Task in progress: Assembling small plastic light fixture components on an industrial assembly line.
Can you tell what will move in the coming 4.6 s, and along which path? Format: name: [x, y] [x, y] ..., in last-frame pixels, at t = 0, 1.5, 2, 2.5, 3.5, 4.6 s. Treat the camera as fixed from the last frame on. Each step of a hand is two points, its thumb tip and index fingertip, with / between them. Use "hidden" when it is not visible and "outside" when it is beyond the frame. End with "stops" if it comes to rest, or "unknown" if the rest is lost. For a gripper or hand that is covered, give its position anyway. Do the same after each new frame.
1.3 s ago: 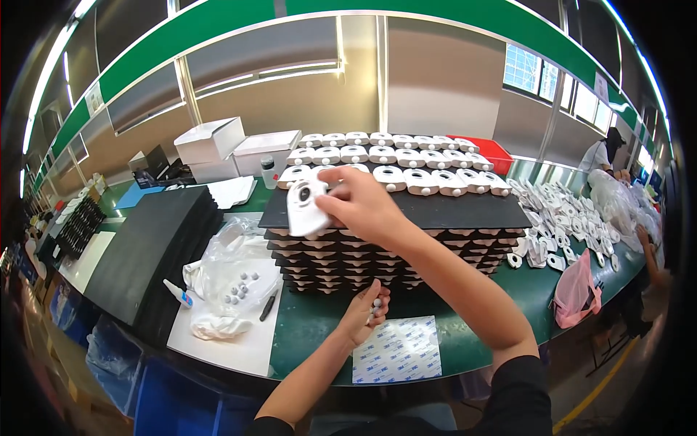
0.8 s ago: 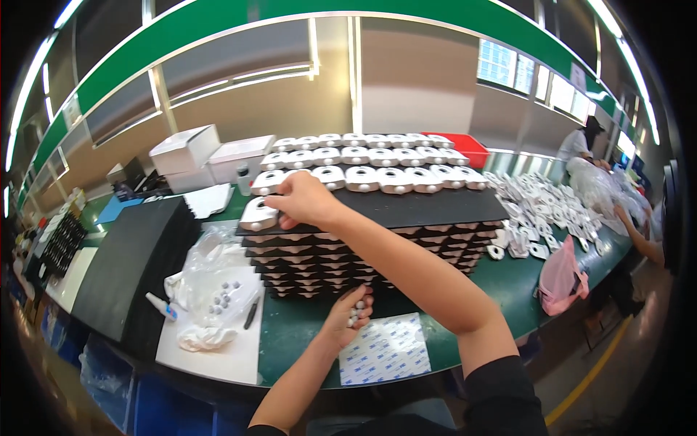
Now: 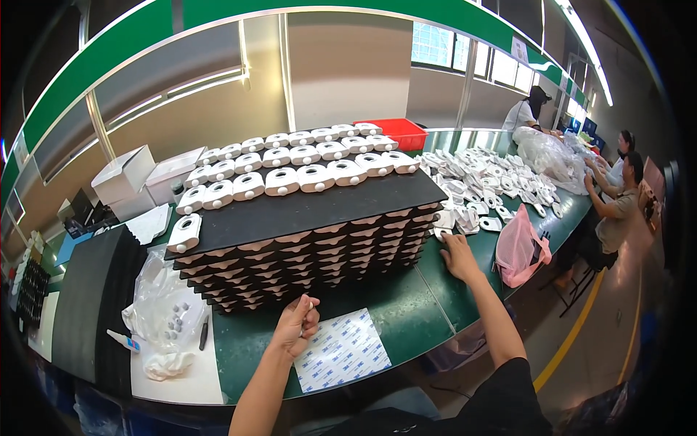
white plastic housing: [442, 233] [416, 288] [343, 333] [346, 331] [373, 328] [363, 306]
handful of small white domes: [308, 313] [320, 301] [317, 300] [319, 299] [332, 309] [325, 323]
left hand: [308, 295]/[316, 302] [321, 303]/[320, 296] [316, 301]/[319, 299] [316, 300]/[321, 294] [332, 314]/[335, 307] [343, 333]/[339, 315]
right hand: [446, 252]/[446, 234] [427, 292]/[423, 282] [355, 332]/[351, 325] [357, 330]/[352, 323] [376, 331]/[378, 324] [365, 313]/[362, 304]

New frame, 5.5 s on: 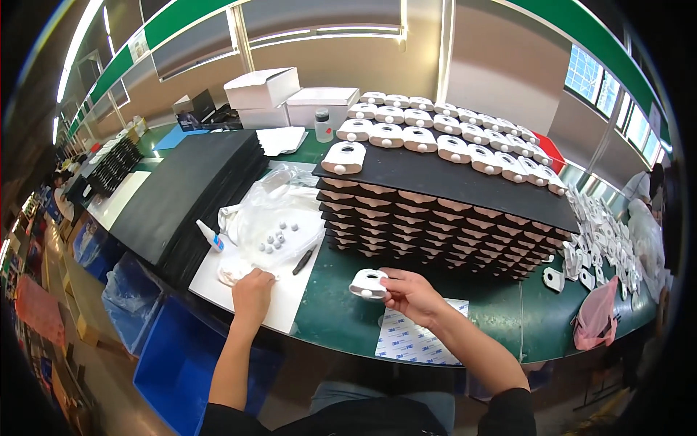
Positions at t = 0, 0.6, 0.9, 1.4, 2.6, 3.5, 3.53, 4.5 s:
white plastic housing: [369, 283] [361, 281] [364, 292] [399, 162] [378, 164] stops
white plastic housing: [553, 280] [553, 280] [553, 280] [553, 280] [549, 278] [438, 307] [439, 308] [430, 321]
white wiping cloth: [237, 271] [345, 314] [330, 320] [265, 282] [271, 297] stops
handful of small white domes: hidden hidden hidden hidden [406, 281] [421, 273] [420, 273] [427, 274]
left hand: [272, 283]/[271, 281] [355, 298]/[354, 292] [330, 305]/[330, 302] [292, 294]/[289, 287] [419, 264]/[424, 272] [422, 265]/[427, 272] [422, 266]/[427, 272] [426, 275]/[428, 273]
right hand: [384, 280]/[379, 272] [369, 281]/[369, 268] [377, 293]/[369, 274] [410, 161]/[410, 147] [546, 293]/[550, 279] [450, 313]/[449, 303] [450, 313]/[450, 303] [442, 322]/[443, 312]

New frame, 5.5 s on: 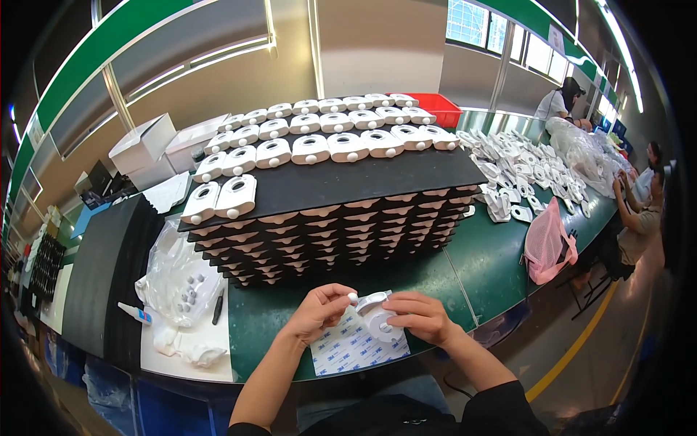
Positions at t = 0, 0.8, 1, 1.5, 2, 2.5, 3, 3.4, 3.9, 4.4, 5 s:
white plastic housing: [378, 315] [384, 290] [379, 290] [307, 205] [275, 188] stops
glue bottle with blue label: [138, 314] [138, 314] [138, 314] [138, 314] [138, 314] [138, 316] [191, 294] [368, 310] [383, 312] [378, 314] [395, 296]
white glue bottle cap: [124, 306] [124, 306] [124, 306] [124, 306] [124, 306] [124, 308] [159, 300] [321, 295] [332, 282] stops
handful of small white domes: [352, 298] [356, 300] [335, 306] hidden hidden hidden hidden hidden hidden hidden hidden
left hand: [350, 301]/[354, 296] [355, 306]/[357, 298] [361, 316]/[359, 300] [338, 289]/[336, 274] [153, 307]/[134, 300] [132, 299]/[120, 303] [166, 303]/[169, 294] [319, 291]/[325, 291] [334, 278]/[335, 277] stops
right hand: [398, 321]/[394, 319] [390, 291]/[388, 288] [385, 295]/[383, 289] [339, 203]/[335, 175] [294, 165]/[299, 169] [378, 282]/[368, 276] [360, 325]/[347, 314] [379, 310]/[370, 307] [372, 319]/[385, 309] [362, 321]/[380, 314] [389, 294]/[394, 292]

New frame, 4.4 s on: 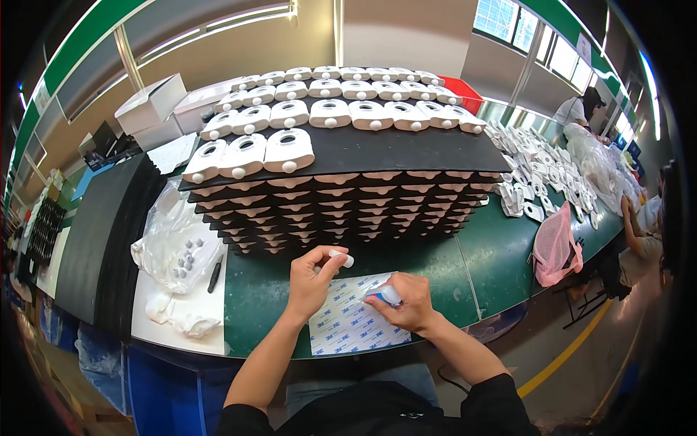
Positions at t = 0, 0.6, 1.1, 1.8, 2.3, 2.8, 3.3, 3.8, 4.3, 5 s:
glue bottle with blue label: [384, 295] [404, 278] [384, 278] [198, 286] [134, 293] [137, 284] stops
white glue bottle cap: [342, 258] [344, 255] [352, 267] [162, 280] [122, 285] [124, 277] stops
left hand: [344, 257]/[346, 253] [339, 253]/[347, 250] [353, 273]/[358, 265] [176, 286]/[175, 283] [132, 282]/[130, 288] [131, 286]/[110, 280] [172, 318]/[164, 317] [168, 321]/[160, 319] unknown
right hand: [367, 300]/[387, 295] [399, 275]/[403, 273] [379, 285]/[381, 279] [426, 253]/[410, 265] [430, 255]/[416, 269] [454, 247]/[442, 255] [471, 167]/[484, 149] [436, 155]/[432, 150] [452, 159]/[450, 151] [457, 165]/[454, 154]

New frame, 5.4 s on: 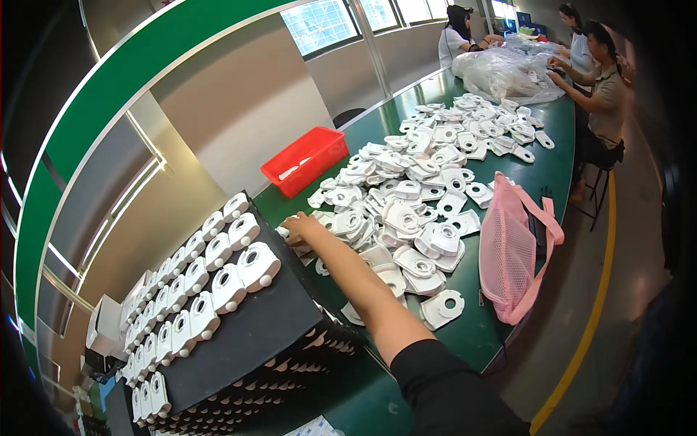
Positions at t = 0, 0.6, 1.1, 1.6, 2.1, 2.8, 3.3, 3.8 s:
white plastic housing: [284, 229] [284, 229] [291, 224] [307, 206] [382, 299] [333, 432] outside outside
handful of small white domes: hidden hidden hidden hidden outside [268, 429] [263, 417] [263, 414]
left hand: outside outside outside outside outside [262, 418]/[266, 419] [261, 421]/[263, 408] [259, 419]/[265, 407]
right hand: [288, 246]/[286, 229] [334, 245]/[330, 235] [295, 234]/[292, 225] [317, 218]/[320, 214] [408, 267]/[402, 266] [367, 409]/[365, 401] [321, 434]/[317, 427] outside/[316, 435]

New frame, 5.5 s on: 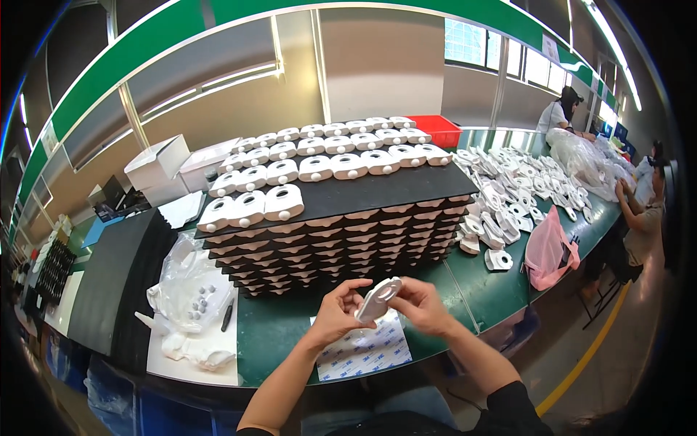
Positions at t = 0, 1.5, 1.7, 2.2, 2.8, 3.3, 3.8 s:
white plastic housing: [378, 300] [323, 194] stops
white plastic housing: [469, 245] [469, 245] [462, 274] [412, 303] [366, 323] [360, 334] [399, 294]
handful of small white domes: [348, 308] [331, 298] [334, 300] [343, 290] [349, 285] [347, 285] [368, 303]
left hand: [377, 328]/[373, 282] [328, 277]/[340, 282] [335, 283]/[342, 279] [343, 285]/[348, 283] [347, 289]/[350, 281] [345, 284]/[354, 281] [370, 313]/[369, 297]
right hand: [390, 302]/[385, 294] [465, 265]/[471, 251] [468, 283]/[477, 280] [427, 309]/[426, 302] [378, 325]/[375, 318] [375, 332]/[371, 322] [404, 297]/[397, 289]

